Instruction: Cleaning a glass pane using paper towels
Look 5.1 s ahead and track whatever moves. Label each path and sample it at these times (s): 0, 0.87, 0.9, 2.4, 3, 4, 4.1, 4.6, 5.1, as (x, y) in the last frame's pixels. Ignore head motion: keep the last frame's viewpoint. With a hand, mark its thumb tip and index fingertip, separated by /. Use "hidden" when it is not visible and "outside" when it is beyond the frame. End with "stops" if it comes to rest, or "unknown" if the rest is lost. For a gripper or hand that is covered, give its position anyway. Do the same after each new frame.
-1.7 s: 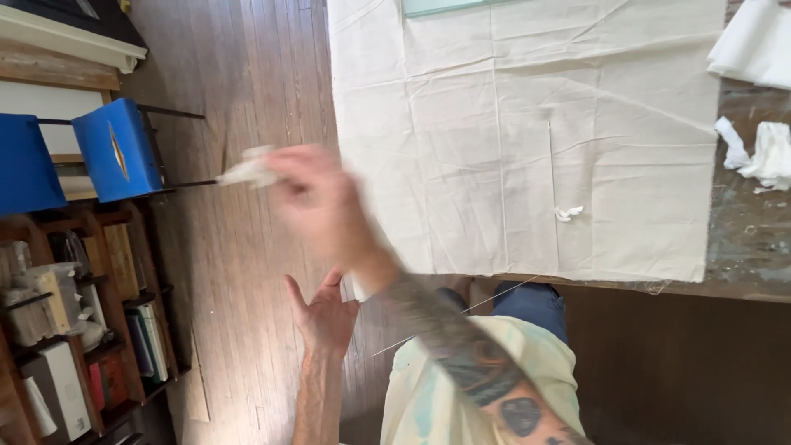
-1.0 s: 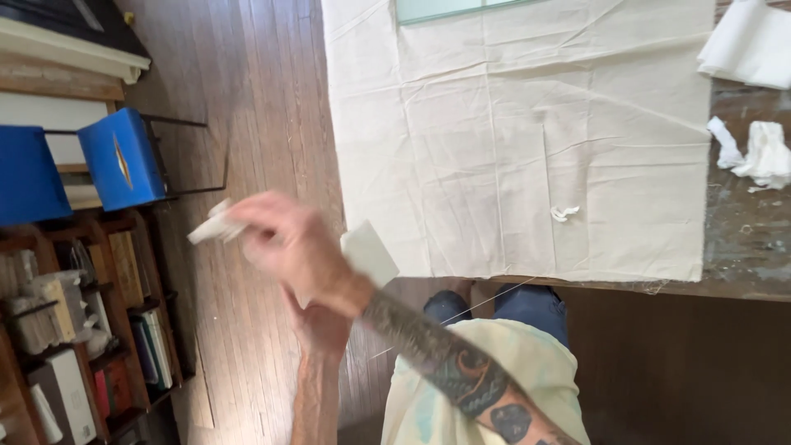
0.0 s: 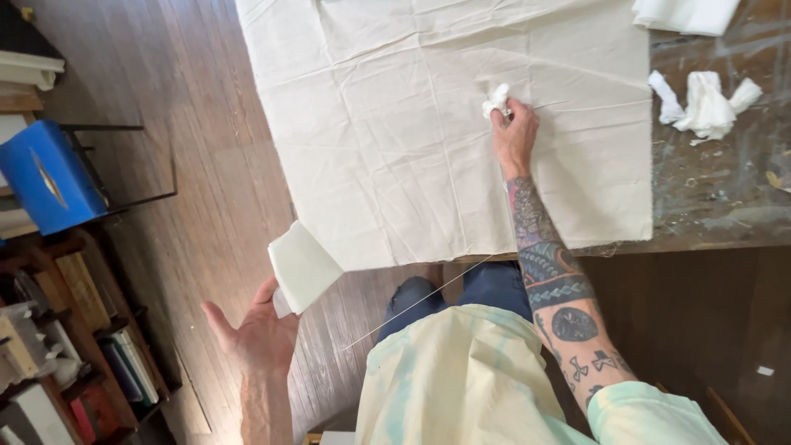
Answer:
clear glass pane: (402, 216) (400, 216) (399, 216) (384, 211) (393, 215) (388, 218) (384, 225) (387, 224) (372, 236)
crumpled paper towel wad: (497, 101) (492, 108) (492, 107) (188, 269) (529, 182) (273, 237) (444, 188) (312, 275) (516, 233)
left hand: (203, 304)/(282, 274) (207, 306)/(287, 275) (206, 306)/(287, 275) (199, 310)/(288, 265) (209, 306)/(291, 269) (195, 310)/(280, 270) (198, 311)/(283, 274) (202, 313)/(284, 275) (191, 318)/(283, 273)
right hand: (494, 112)/(501, 96) (491, 121)/(492, 104) (492, 120)/(492, 104) (220, 271)/(200, 256) (537, 187)/(536, 172) (319, 251)/(306, 240) (445, 196)/(441, 184) (312, 292)/(302, 280) (513, 233)/(514, 220)

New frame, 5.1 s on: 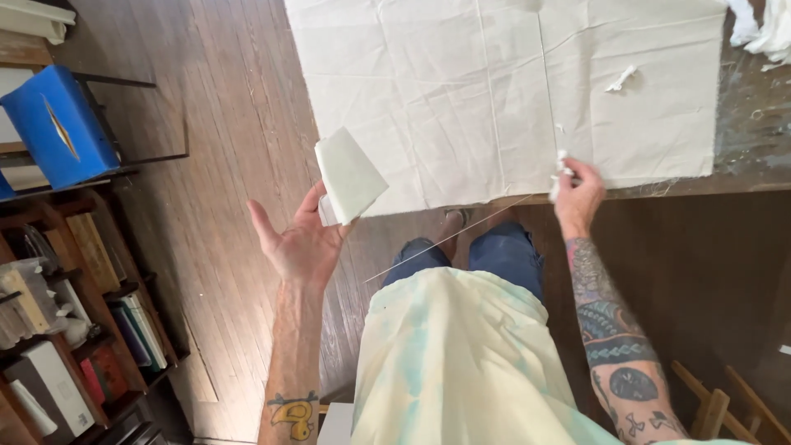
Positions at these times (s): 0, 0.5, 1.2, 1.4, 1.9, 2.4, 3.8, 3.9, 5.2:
clear glass pane: (433, 136) (445, 143) (442, 140) (438, 140) (432, 135) (518, 127) (544, 97) (560, 82) (542, 129)
folded paper towel: (350, 177) (353, 174) (350, 174) (352, 177) (353, 189) (406, 176) (461, 104) (462, 69) (545, 117)
crumpled paper towel wad: (560, 173) (335, 265) (326, 263) (298, 344) (628, 220) (723, 178) (697, 123) (708, 127) (644, 133)
left hand: (241, 210)/(334, 177) (244, 207)/(334, 175) (245, 208)/(335, 175) (267, 194)/(333, 179) (337, 192)/(338, 168) (405, 180)/(374, 159) (457, 129)/(446, 110) (457, 112)/(451, 83) (529, 118)/(543, 123)
right hand: (557, 173)/(558, 159) (373, 279)/(359, 262) (350, 278)/(335, 269) (331, 340)/(307, 329) (626, 218)/(637, 192) (718, 175)/(723, 149) (700, 133)/(694, 118) (709, 137)/(704, 123) (634, 172)/(637, 159)

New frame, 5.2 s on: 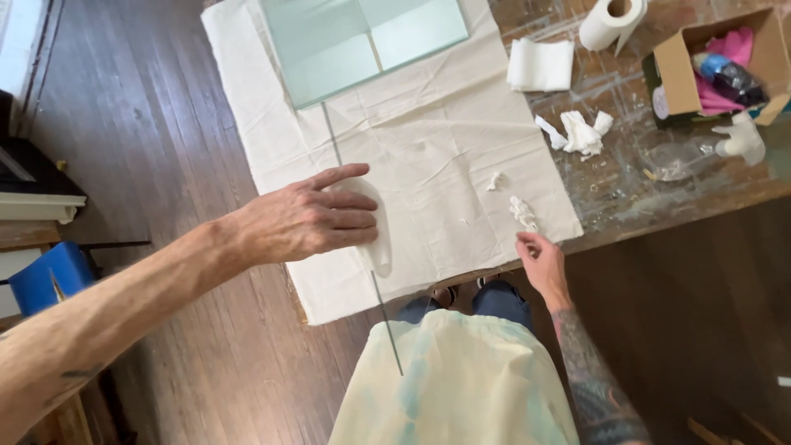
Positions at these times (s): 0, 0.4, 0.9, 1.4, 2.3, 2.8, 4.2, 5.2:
clear glass pane: (371, 235) (361, 240) (336, 249) (365, 240) (374, 236) (363, 233) (363, 241) (360, 240)
folded paper towel: (371, 229) (368, 216) (316, 231) (328, 258) (336, 256) (334, 257) (301, 265) (296, 265)
clear spray bottle: (698, 153) (698, 153) (698, 153) (698, 153) (695, 143) (599, 178) (613, 220) (687, 166)
left hand: (361, 231)/(371, 232) (345, 225)/(364, 218) (302, 248)/(311, 188) (315, 263)/(321, 258) (312, 254)/(327, 247) (307, 263)/(316, 251) (265, 266)/(280, 261) (233, 246)/(283, 247)
right hand: (513, 243)/(515, 233) (390, 224)/(396, 242) (336, 287)/(348, 201) (378, 300)/(373, 242) (694, 131)/(709, 119) (563, 173)/(564, 163) (572, 211)/(578, 212) (670, 162)/(684, 145)

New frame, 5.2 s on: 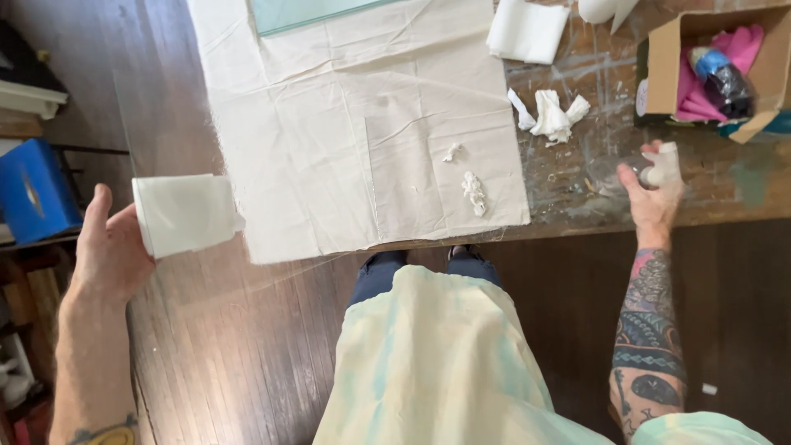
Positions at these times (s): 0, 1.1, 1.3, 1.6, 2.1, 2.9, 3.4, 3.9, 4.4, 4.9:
clear glass pane: (266, 198) (227, 174) (231, 174) (228, 175) (214, 173) (234, 184) (263, 186) (252, 191) stops
folded paper towel: (185, 214) (147, 205) (150, 206) (154, 206) (149, 205) (157, 213) (183, 230) (174, 219) stops
crumpled paper towel wad: (473, 193) (362, 123) (357, 116) (357, 112) (245, 106) (360, 137) (101, 136) (344, 154) (272, 156) (227, 175)
clear spray bottle: (633, 176) (561, 151) (561, 151) hidden hidden hidden hidden hidden hidden hidden
left hand: (100, 186)/(180, 192) (57, 187)/(154, 196) (61, 190)/(153, 198) (61, 194)/(155, 199) (55, 192)/(152, 193) (91, 201)/(150, 199) (169, 230)/(175, 224) (146, 221)/(162, 209) (157, 224)/(172, 211) (153, 223)/(167, 209)
right hand: (623, 168)/(642, 151) (378, 133)/(378, 124) (370, 124)/(371, 115) (370, 128)/(370, 117) (269, 122)/(266, 109) (372, 151)/(373, 138) (132, 166)/(125, 151) (356, 167)/(357, 155) (287, 174)/(287, 161) (251, 193)/(250, 178)

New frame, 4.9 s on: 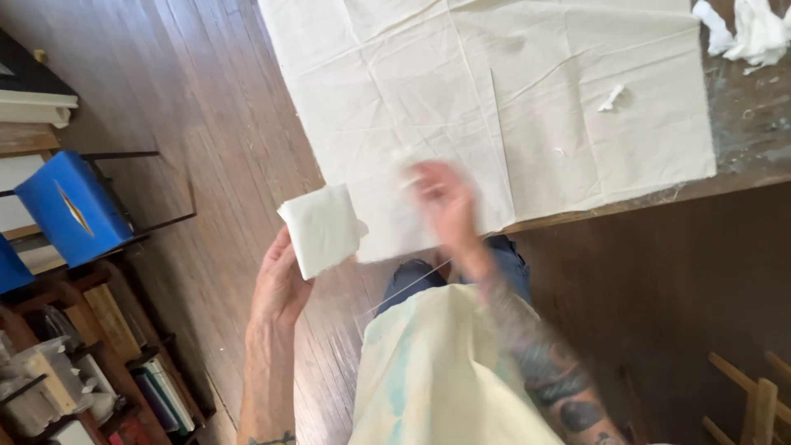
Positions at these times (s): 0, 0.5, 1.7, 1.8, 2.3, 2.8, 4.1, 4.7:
crumpled paper towel wad: (408, 173) (482, 160) (426, 210) (346, 257) (500, 189) (445, 236) (285, 335) (511, 164)
left hand: (297, 242)/(304, 222) (293, 240)/(302, 220) (289, 237)/(297, 215) stops
right hand: (413, 190)/(415, 172) (482, 174)/(480, 160) (427, 230)/(422, 214) (352, 268)/(343, 257) (499, 202)/(497, 188) (448, 249)/(444, 238) (310, 354)/(299, 347) (512, 178)/(511, 165)

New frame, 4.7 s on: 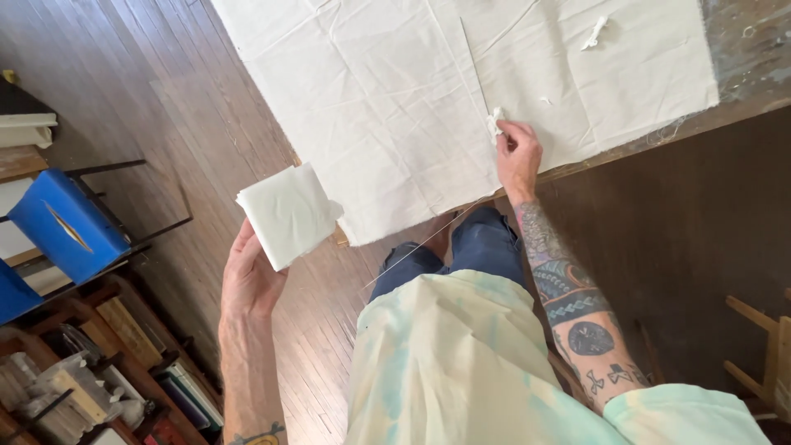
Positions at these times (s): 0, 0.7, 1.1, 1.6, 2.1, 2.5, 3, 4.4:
clear glass pane: (377, 155) (379, 155) (379, 150) (378, 154) (377, 150) (369, 146) (366, 145) (376, 135)
folded paper towel: (287, 215) (295, 223) (297, 219) (299, 229) (300, 226) (297, 224) (295, 222) (272, 229)
crumpled paper towel wad: (496, 122) (371, 158) (439, 109) (377, 107) (296, 117) (385, 58) (329, 60) (563, 53)
left hand: (260, 226)/(265, 200) (271, 234)/(274, 207) (269, 234)/(278, 211) (267, 239)/(278, 221) (273, 241)/(280, 224) (267, 237)/(275, 221) (263, 237)/(273, 220) (232, 236)/(247, 216)
right hand: (498, 137)/(496, 123) (389, 170)/(375, 151) (437, 121)/(430, 104) (379, 124)/(377, 97) (298, 139)/(288, 112) (385, 70)/(381, 50) (335, 67)/(325, 47) (617, 49)/(623, 43)

